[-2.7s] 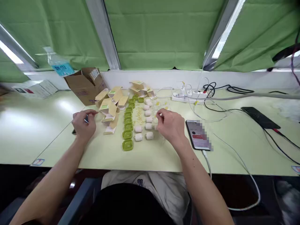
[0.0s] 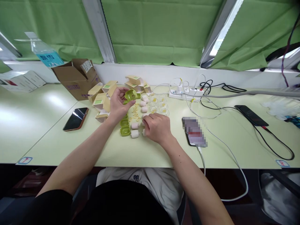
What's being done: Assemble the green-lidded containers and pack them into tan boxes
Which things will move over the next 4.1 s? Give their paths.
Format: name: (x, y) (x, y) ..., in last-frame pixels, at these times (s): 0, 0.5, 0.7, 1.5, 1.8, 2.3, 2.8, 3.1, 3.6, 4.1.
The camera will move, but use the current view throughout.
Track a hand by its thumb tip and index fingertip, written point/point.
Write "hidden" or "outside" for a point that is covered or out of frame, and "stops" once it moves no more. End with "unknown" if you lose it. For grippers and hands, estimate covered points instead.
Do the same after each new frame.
green plastic lid: (131, 95) (128, 93) (127, 92) (134, 99) (138, 103) (142, 107) (143, 108) (143, 108) (141, 102) (142, 102)
small yellow loop: hidden hidden (131, 115) (148, 101) (145, 103) (142, 106) hidden hidden hidden hidden
left hand: (138, 101)/(128, 91) (134, 98)/(126, 89) (133, 97)/(125, 88) (135, 102)/(139, 94) (134, 106)/(141, 99) (137, 108)/(147, 102) (140, 110)/(149, 105) (139, 109)/(148, 105) (136, 103)/(142, 99) (136, 104)/(141, 100)
right hand: (146, 122)/(146, 123) (137, 116)/(133, 117) (133, 116)/(132, 115) (150, 100)/(149, 100) (148, 103)/(144, 102) (147, 104)/(143, 106) (146, 105)/(143, 108) (145, 106)/(141, 108) (142, 110)/(137, 103) (144, 106)/(136, 105)

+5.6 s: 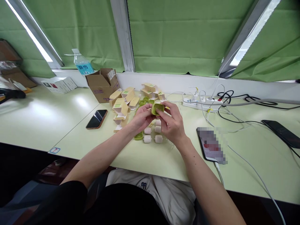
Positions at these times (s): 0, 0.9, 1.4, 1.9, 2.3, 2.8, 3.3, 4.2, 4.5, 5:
green plastic lid: (157, 109) (158, 109) (157, 111) (149, 100) (149, 100) (155, 106) (159, 111) (161, 113) (161, 111) (161, 109)
white cylindrical roll: (158, 139) (158, 139) (158, 139) (158, 139) (157, 139) (169, 109) (166, 111) (166, 113) (166, 110) (166, 108)
small yellow loop: hidden hidden hidden (150, 109) (149, 108) (151, 109) (153, 109) (155, 113) stops
left hand: (159, 111)/(155, 109) (154, 106)/(157, 109) (153, 107)/(157, 108) (147, 101)/(147, 100) (148, 101)/(148, 94) (152, 104)/(155, 101) (159, 111)/(160, 104) (164, 116)/(163, 107) (165, 116)/(163, 106) (164, 115)/(163, 104)
right hand: (161, 115)/(152, 111) (162, 114)/(154, 109) (160, 115)/(155, 109) (160, 129)/(162, 128) (160, 139)/(159, 137) (164, 111)/(166, 105) (161, 112)/(163, 109) (162, 109)/(163, 109) (162, 109)/(163, 107) (163, 107)/(163, 105)

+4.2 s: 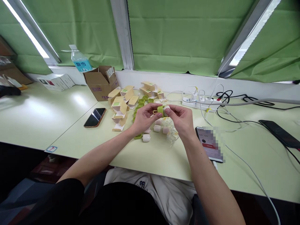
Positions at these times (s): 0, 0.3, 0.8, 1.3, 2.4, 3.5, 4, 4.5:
green plastic lid: (160, 111) (161, 109) (161, 108) (160, 107) hidden (156, 111) (153, 107) (153, 102)
white cylindrical roll: (166, 111) (166, 109) (166, 107) (164, 108) (158, 110) (158, 111) (157, 107) (157, 102)
left hand: (163, 114)/(163, 106) (164, 115)/(162, 105) (164, 114)/(162, 102) (162, 111)/(162, 103) (160, 107)/(158, 114) (161, 113)/(162, 110) (154, 102)/(158, 105) (153, 103)/(155, 96)
right hand: (162, 108)/(162, 108) (162, 107)/(162, 106) (163, 106)/(162, 104) (162, 104)/(161, 105) (159, 114)/(154, 104) (160, 113)/(154, 106) (162, 115)/(164, 100) (173, 139)/(179, 134)

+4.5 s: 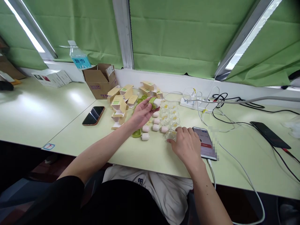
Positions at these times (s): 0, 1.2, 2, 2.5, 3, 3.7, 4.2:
green plastic lid: (153, 103) (156, 104) (160, 110) (166, 134) (166, 141) stops
white cylindrical roll: (157, 103) (160, 106) (164, 112) hidden hidden (164, 142) (164, 142)
clear plastic container: (171, 137) (164, 109) (165, 113) (166, 137) (165, 144) stops
left hand: (153, 104)/(155, 96) (157, 108)/(159, 98) (162, 118)/(167, 104) (164, 141)/(171, 132) (163, 150)/(169, 137) (137, 133)/(134, 130) (135, 137)/(135, 135)
right hand: (171, 138)/(177, 133) (163, 109)/(166, 102) (163, 110)/(166, 105) (190, 101)/(187, 105) (189, 102)/(186, 105) (157, 118)/(153, 120) (151, 122)/(148, 122)

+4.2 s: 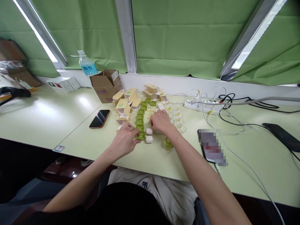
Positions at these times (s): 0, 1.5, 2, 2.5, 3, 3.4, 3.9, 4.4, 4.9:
green plastic lid: (140, 135) (158, 113) (157, 114) (158, 116) (158, 118) (157, 115) stops
small yellow loop: (151, 123) (161, 112) (160, 112) (159, 115) (159, 115) (158, 114) hidden hidden hidden
left hand: (139, 140)/(139, 138) (160, 119)/(162, 105) (156, 116)/(160, 106) (157, 116)/(163, 109) (157, 118)/(164, 112) (154, 114)/(162, 109) stops
right hand: (155, 124)/(152, 124) (165, 112)/(160, 113) (164, 113)/(159, 113) (162, 114)/(159, 116) (159, 115)/(159, 119) (163, 114)/(159, 115) (158, 118)/(155, 115) stops

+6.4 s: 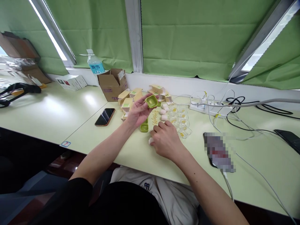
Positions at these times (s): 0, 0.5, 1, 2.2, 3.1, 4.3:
green plastic lid: (151, 101) (153, 103) (160, 110) (165, 114) (162, 111) (164, 112)
white cylindrical roll: (151, 141) (150, 143) (172, 112) (172, 115) stops
small yellow loop: (158, 111) (156, 110) (155, 109) (159, 117) (157, 111) (158, 113)
left hand: (150, 103)/(151, 95) (151, 104)/(154, 97) (159, 113)/(161, 103) (169, 122)/(167, 110) (163, 113)/(166, 105) (166, 116)/(167, 107)
right hand: (152, 140)/(154, 139) (153, 144)/(151, 139) (167, 112)/(170, 108) (166, 112)/(167, 110) (167, 111)/(166, 110) (163, 112)/(166, 113)

